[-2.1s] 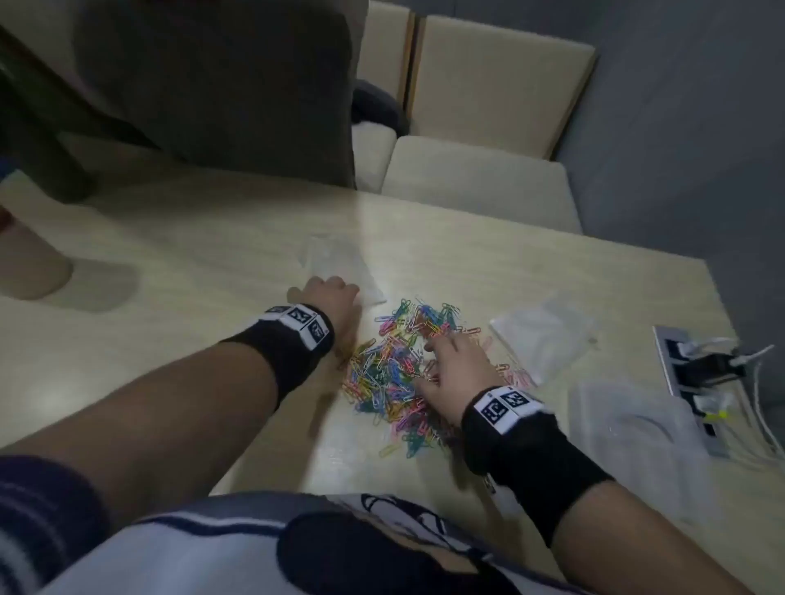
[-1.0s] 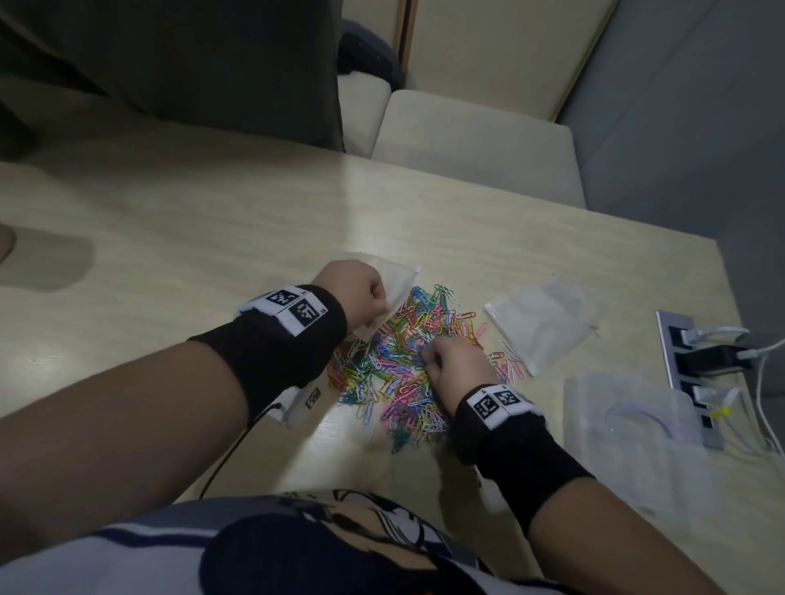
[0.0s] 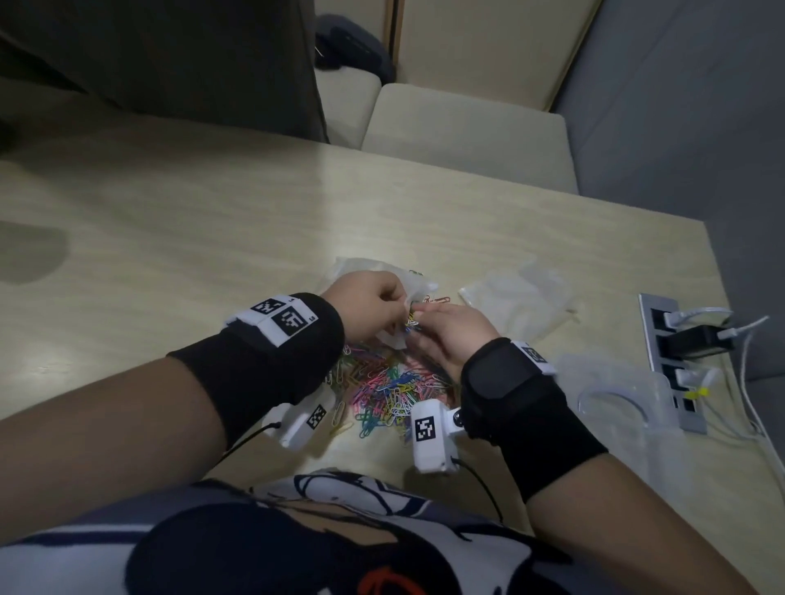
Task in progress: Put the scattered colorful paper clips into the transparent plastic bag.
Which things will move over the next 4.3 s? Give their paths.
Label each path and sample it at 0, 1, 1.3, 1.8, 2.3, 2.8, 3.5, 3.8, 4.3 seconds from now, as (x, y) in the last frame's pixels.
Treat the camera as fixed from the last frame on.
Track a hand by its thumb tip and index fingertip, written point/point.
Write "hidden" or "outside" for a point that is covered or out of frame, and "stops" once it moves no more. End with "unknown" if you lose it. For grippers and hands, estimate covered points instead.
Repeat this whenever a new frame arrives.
transparent plastic bag: (392, 280) (374, 291) (380, 291) (389, 295) (393, 303) (378, 285) (379, 286) (382, 301) (385, 297)
pile of colorful paper clips: (386, 380) (365, 362) (366, 361) (322, 373) stops
left hand: (402, 308)/(402, 313) (370, 297)/(361, 307) (379, 294)/(370, 307) (390, 302)/(386, 308) (386, 304)/(382, 313) (368, 285)/(361, 299) (375, 285)/(359, 297) (379, 293)/(372, 302) (382, 295)/(376, 306)
right hand: (416, 316)/(407, 307) (400, 364)/(421, 342) (419, 352)/(419, 348) (403, 305)/(404, 305) (398, 325)/(393, 312) (391, 351)/(421, 303) (423, 313)/(425, 305) (400, 297)/(403, 291) (395, 307)/(392, 300)

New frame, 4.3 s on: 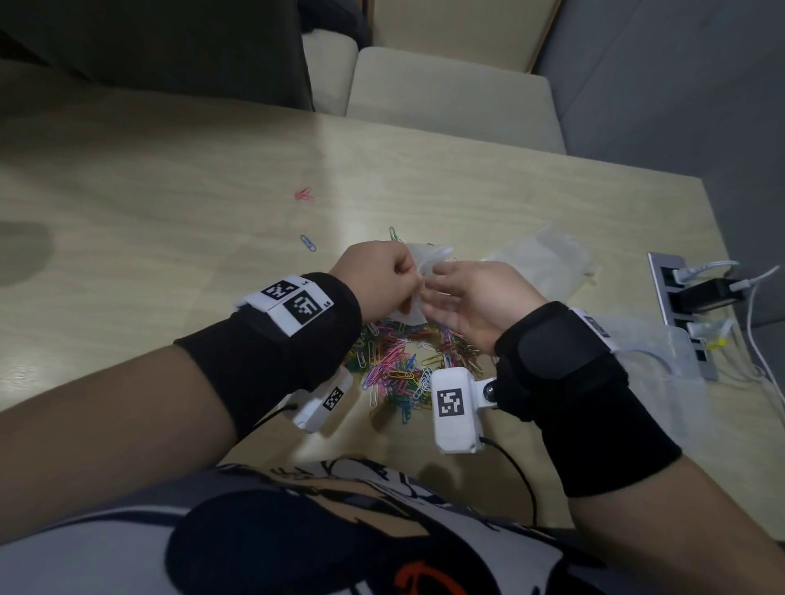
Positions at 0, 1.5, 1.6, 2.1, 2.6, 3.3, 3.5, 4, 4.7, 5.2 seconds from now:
transparent plastic bag: (421, 272) (404, 260) (404, 260) (416, 265) (420, 274) (405, 268) (397, 265) (400, 266) (408, 266) (414, 274)
pile of colorful paper clips: (400, 361) (395, 327) (394, 328) (388, 338) (388, 338) (388, 338) (388, 338) (382, 331) (390, 342) (390, 342)
left hand: (416, 271)/(410, 283) (393, 258)/(388, 273) (395, 258)/(389, 274) (404, 267)/(401, 276) (412, 274)/(407, 282) (391, 263)/(390, 274) (384, 258)/(382, 271) (388, 260)/(380, 273) (405, 265)/(398, 271) (414, 271)/(408, 274)
right hand: (432, 282)/(423, 275) (436, 332)/(442, 322) (438, 325)/(442, 317) (433, 272)/(436, 271) (428, 295)/(420, 268) (434, 353)/(460, 322) (425, 413)/(450, 351) (413, 336)/(422, 299) (447, 287)/(449, 274) (431, 279)/(422, 271)

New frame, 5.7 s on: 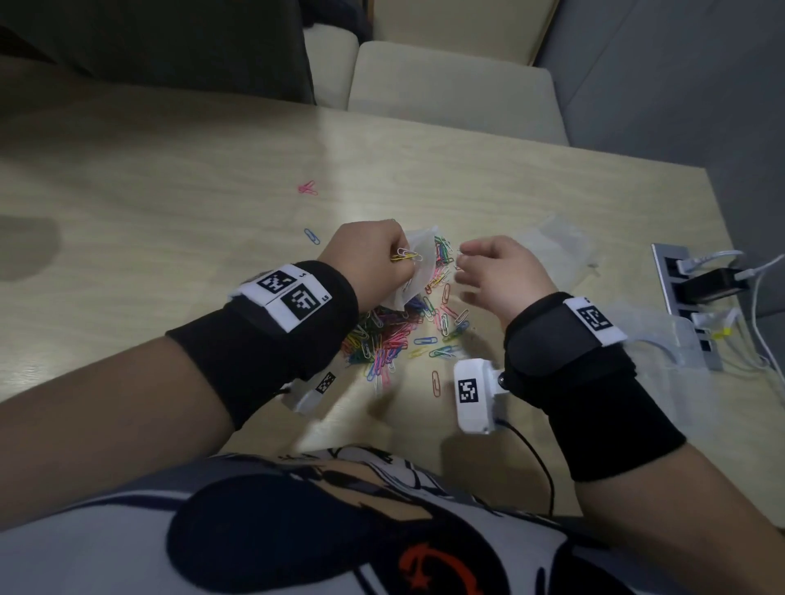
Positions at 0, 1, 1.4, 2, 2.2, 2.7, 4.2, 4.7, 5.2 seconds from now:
transparent plastic bag: (418, 264) (406, 253) (406, 253) (415, 261) (412, 266) (408, 252) (399, 192) (359, 179) (359, 231)
pile of colorful paper clips: (402, 329) (378, 325) (395, 323) (388, 323) stops
left hand: (413, 256)/(404, 256) (393, 239)/(390, 244) (396, 235)/(391, 246) (407, 248)/(405, 258) (408, 250)/(407, 259) (391, 239)/(394, 250) (311, 239)/(305, 231) (307, 241)/(317, 241) (364, 215)/(342, 219)
right hand: (463, 259)/(460, 248) (393, 337)/(397, 295) (440, 316)/(431, 308) (445, 260)/(438, 248) (425, 254)/(425, 229) (418, 256)/(427, 279) (425, 158)/(405, 176) (377, 149)/(357, 167) (377, 230)/(371, 252)

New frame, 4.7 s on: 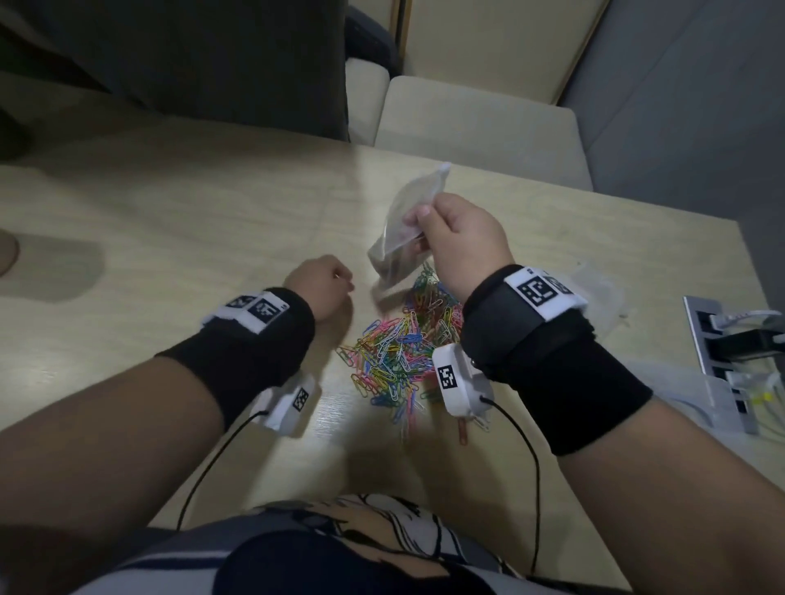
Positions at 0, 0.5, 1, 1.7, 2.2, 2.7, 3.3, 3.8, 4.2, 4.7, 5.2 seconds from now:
transparent plastic bag: (405, 231) (398, 276) (408, 288) (411, 284) (415, 284) (425, 297) (421, 291) (418, 292) (418, 291) (428, 303) (422, 298)
pile of colorful paper clips: (402, 350) (402, 350) (402, 350) (405, 349) (420, 365) (420, 365) (420, 365) (408, 353) (411, 355) (416, 361) (416, 361)
left hand: (342, 280)/(351, 279) (405, 264)/(383, 265) (401, 271)/(388, 280) (398, 266)/(385, 284) (404, 265)/(395, 281) (422, 277)/(412, 298) (411, 272)/(401, 291) (406, 273)/(398, 292) (407, 270)/(399, 288) (424, 282)/(413, 303) (413, 276)/(407, 294)
right hand: (425, 204)/(404, 219) (415, 276)/(406, 295) (434, 297)/(435, 326) (437, 356)/(438, 340) (462, 311)/(467, 305) (440, 297)/(437, 293) (453, 394)/(489, 345) (439, 368)/(443, 350) (450, 350)/(448, 347) (440, 304)/(441, 302) (472, 277)/(462, 265)

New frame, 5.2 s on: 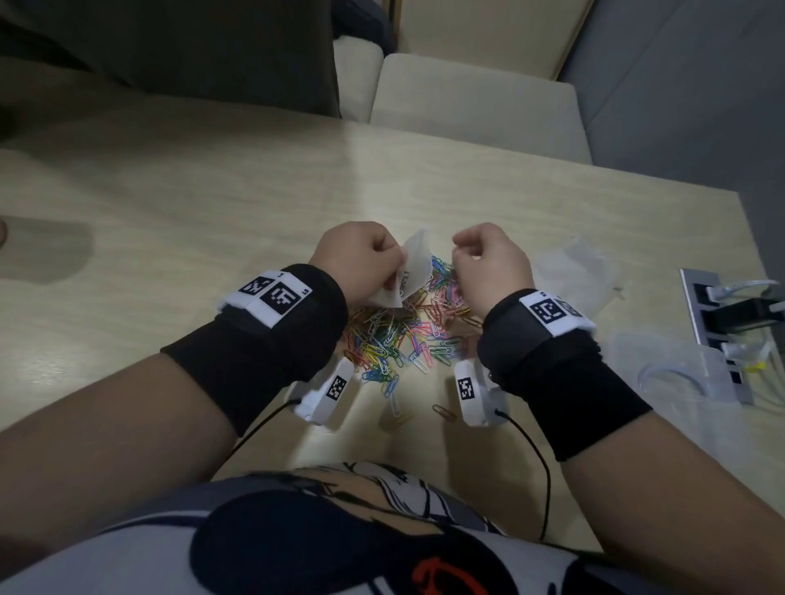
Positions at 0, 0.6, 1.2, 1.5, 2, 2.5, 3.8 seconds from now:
left hand: (400, 247)/(394, 265) (384, 240)/(382, 260) (390, 244)/(388, 263) (399, 248)/(394, 268) (399, 251)/(393, 270) (394, 253)/(388, 274) (385, 245)/(384, 265)
right hand: (461, 248)/(451, 237) (429, 324)/(430, 316) (457, 281)/(456, 268) (426, 281)/(425, 272) (423, 266)/(402, 251) (414, 293)/(418, 256) (440, 359)/(447, 344)

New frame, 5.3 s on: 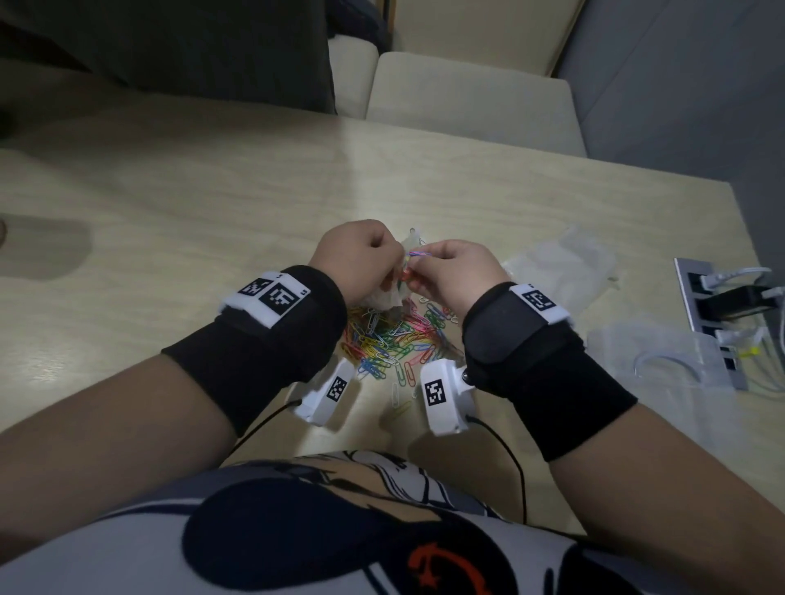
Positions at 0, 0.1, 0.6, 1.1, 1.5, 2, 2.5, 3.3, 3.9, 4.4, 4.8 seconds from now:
transparent plastic bag: (400, 277) (396, 277) (393, 269) (391, 268) (386, 265) (391, 267) (389, 272) (327, 207) (383, 250) (388, 257) (392, 257)
pile of colorful paper clips: (395, 337) (395, 337) (395, 337) (378, 332) (384, 326) (392, 331) (392, 331) (394, 302) (400, 316) (396, 330) (396, 330)
left hand: (392, 249)/(392, 266) (390, 246)/(391, 264) (378, 236)/(381, 256) (379, 234)/(376, 254) (374, 232)/(373, 251) (379, 238)/(377, 255) (382, 240)/(380, 258) (305, 174)/(312, 190) (374, 225)/(368, 242) (384, 235)/(376, 251) (385, 234)/(380, 252)
right hand: (407, 265)/(408, 260) (411, 269)/(403, 255) (440, 303)/(454, 276) (389, 333)/(418, 296) (427, 329)/(419, 319) (435, 274)/(441, 267) (403, 250)/(404, 225) (365, 360)/(352, 312) (419, 305)/(426, 288) (402, 258)/(407, 257) (405, 253)/(391, 240)

